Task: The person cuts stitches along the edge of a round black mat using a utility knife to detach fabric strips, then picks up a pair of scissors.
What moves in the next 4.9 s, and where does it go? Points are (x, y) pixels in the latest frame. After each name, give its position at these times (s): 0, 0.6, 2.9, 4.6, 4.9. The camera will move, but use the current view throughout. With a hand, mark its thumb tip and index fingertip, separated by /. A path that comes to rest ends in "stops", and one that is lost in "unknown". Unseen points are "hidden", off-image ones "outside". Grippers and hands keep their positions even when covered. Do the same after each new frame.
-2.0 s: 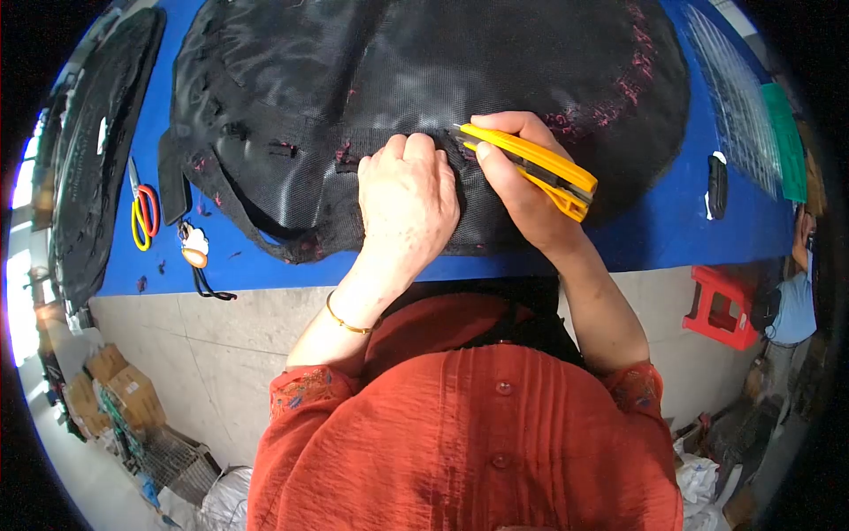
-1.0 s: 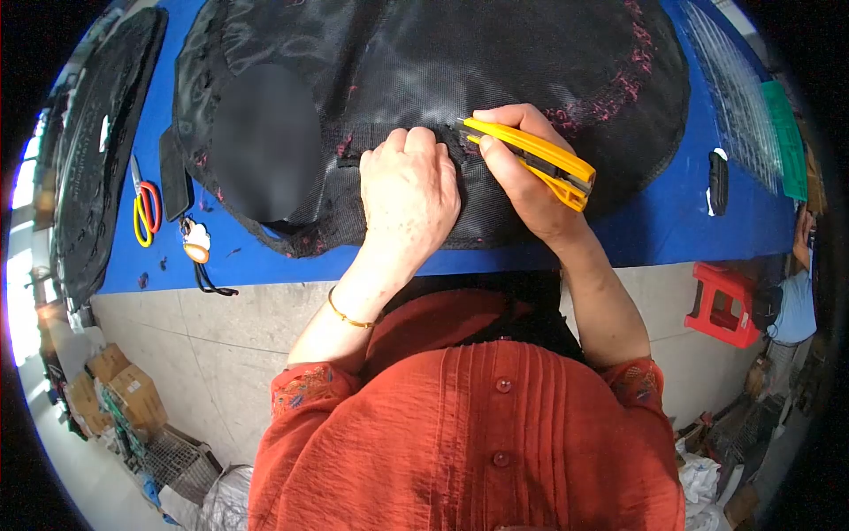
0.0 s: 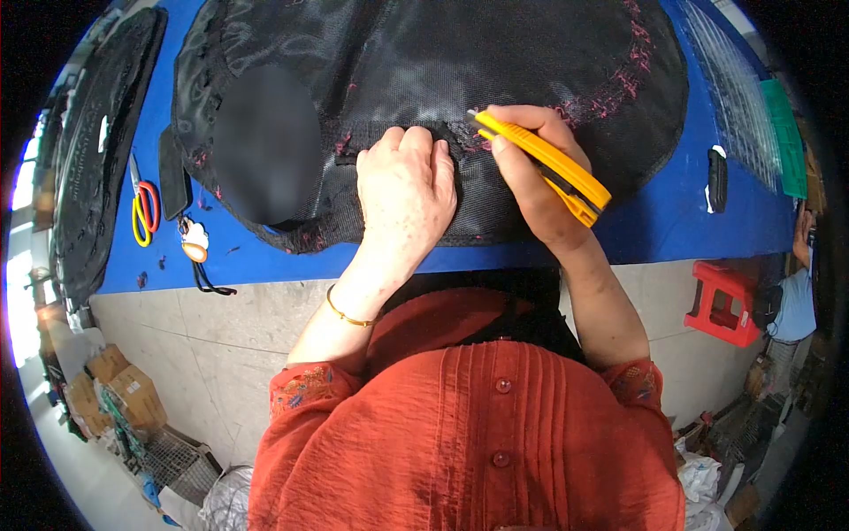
yellow utility knife: (547, 161) (530, 153) (537, 158) (534, 162) (541, 155)
right hand: (503, 138)/(499, 114) (487, 135)/(480, 114) (492, 141)/(488, 119) (490, 144)/(485, 129) (493, 133)/(491, 118)

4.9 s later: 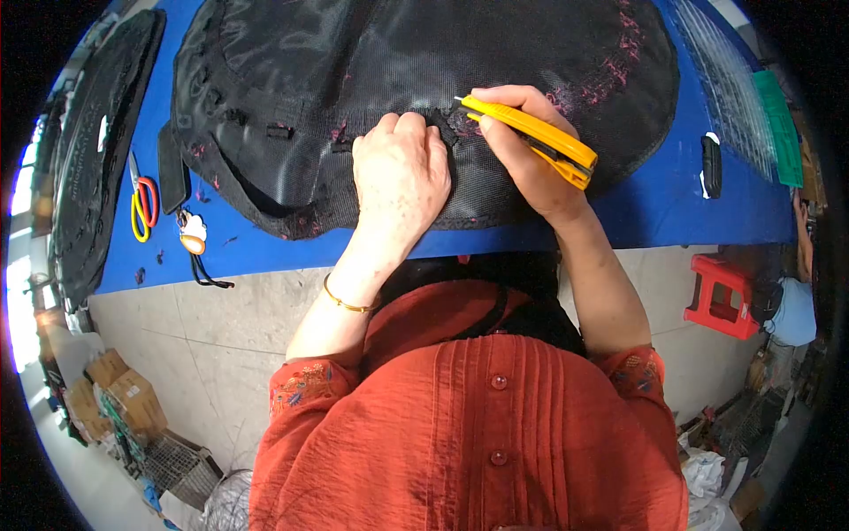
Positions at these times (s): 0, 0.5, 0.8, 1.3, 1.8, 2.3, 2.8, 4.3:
yellow utility knife: (533, 137) (526, 136) (529, 136) (533, 142) (531, 148) (543, 148) (560, 131) (541, 129)
right hand: (486, 116)/(483, 102) (483, 119)/(478, 102) (485, 122)/(480, 106) (487, 125)/(484, 110) (486, 137)/(485, 125) (490, 138)/(494, 134) (515, 107)/(513, 94) (500, 110)/(506, 96)

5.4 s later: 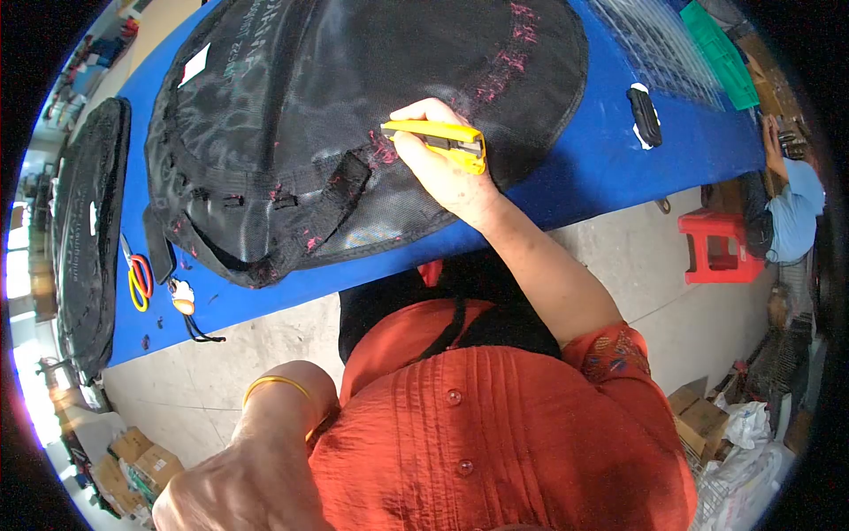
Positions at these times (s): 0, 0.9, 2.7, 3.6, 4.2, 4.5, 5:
left hand: outside (348, 214)/(352, 243) outside/(409, 520) (453, 510)/(410, 482) (363, 409)/(391, 501) (435, 406)/(408, 443) (566, 450)/(549, 448)

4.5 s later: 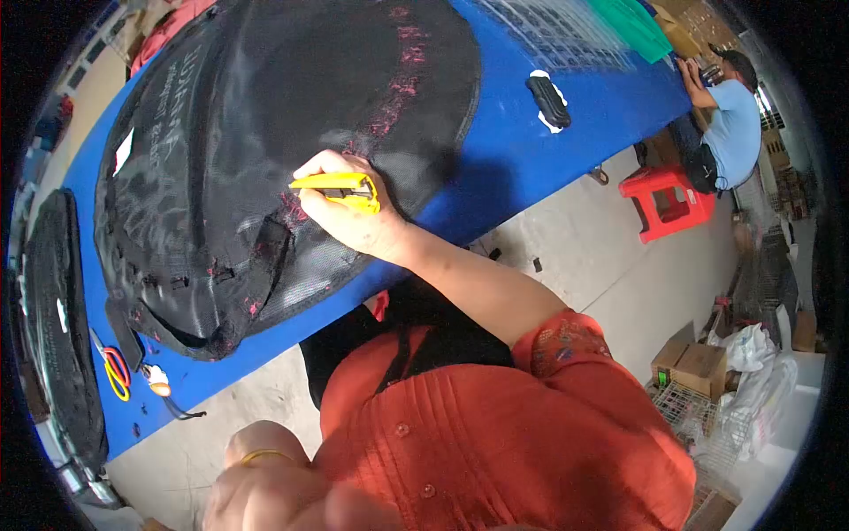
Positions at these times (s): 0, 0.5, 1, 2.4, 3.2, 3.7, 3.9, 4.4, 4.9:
black fabric strip: (222, 345) (222, 345) (222, 345) (169, 276) (182, 262) stops
left hand: (336, 436)/(331, 470) (515, 451)/(493, 453) (294, 325)/(277, 329) (147, 265)/(141, 263) (268, 234)/(256, 243) stops
right hand: (309, 191)/(309, 176) (305, 191)/(298, 177) (306, 190)/(304, 177) (307, 192)/(304, 182) stops

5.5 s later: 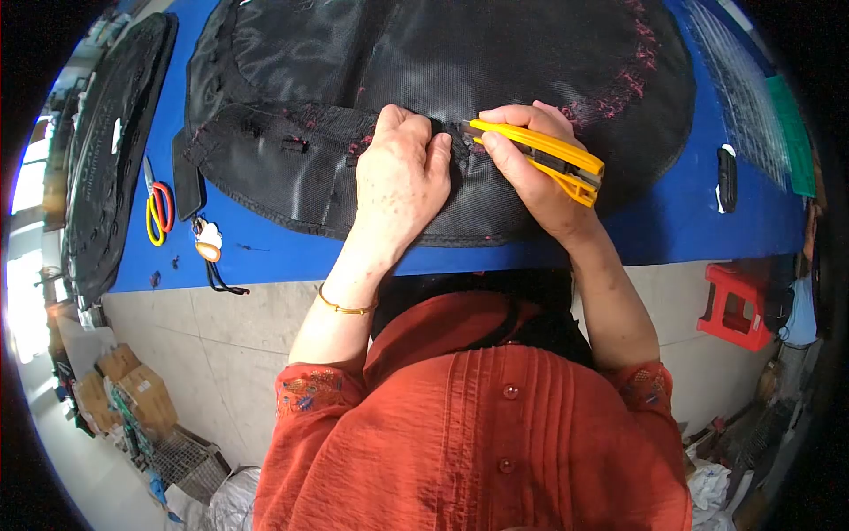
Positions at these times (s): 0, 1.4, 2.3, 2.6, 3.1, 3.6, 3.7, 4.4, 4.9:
yellow utility knife: (544, 157) (542, 162) (556, 163) (555, 167) (564, 169) (552, 167) (549, 168) (557, 178) (554, 162)
right hand: (490, 149)/(484, 132) (489, 147)/(492, 135) (505, 147)/(505, 138) (502, 159)/(503, 152) (506, 159)/(513, 157) (497, 157)/(497, 140) (496, 157)/(497, 139) (504, 160)/(510, 153) (494, 147)/(498, 132)

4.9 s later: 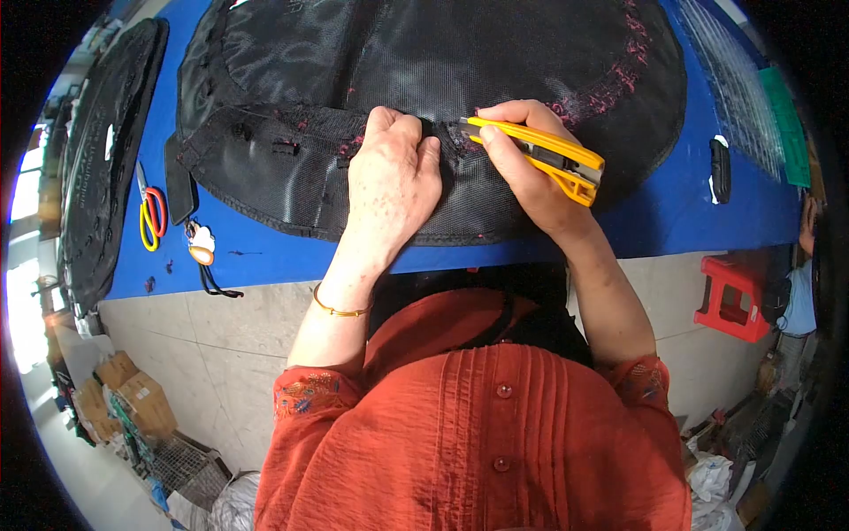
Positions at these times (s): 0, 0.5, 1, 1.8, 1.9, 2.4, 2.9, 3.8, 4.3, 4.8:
yellow utility knife: (544, 155) (532, 154) (539, 163) (546, 175) (545, 174) (529, 143) stops
right hand: (484, 142)/(487, 127) (478, 137)/(480, 123) (487, 145)/(491, 133) (497, 159)/(499, 148) (497, 158)/(500, 147) (476, 127)/(476, 113) (474, 132)/(474, 115) stops

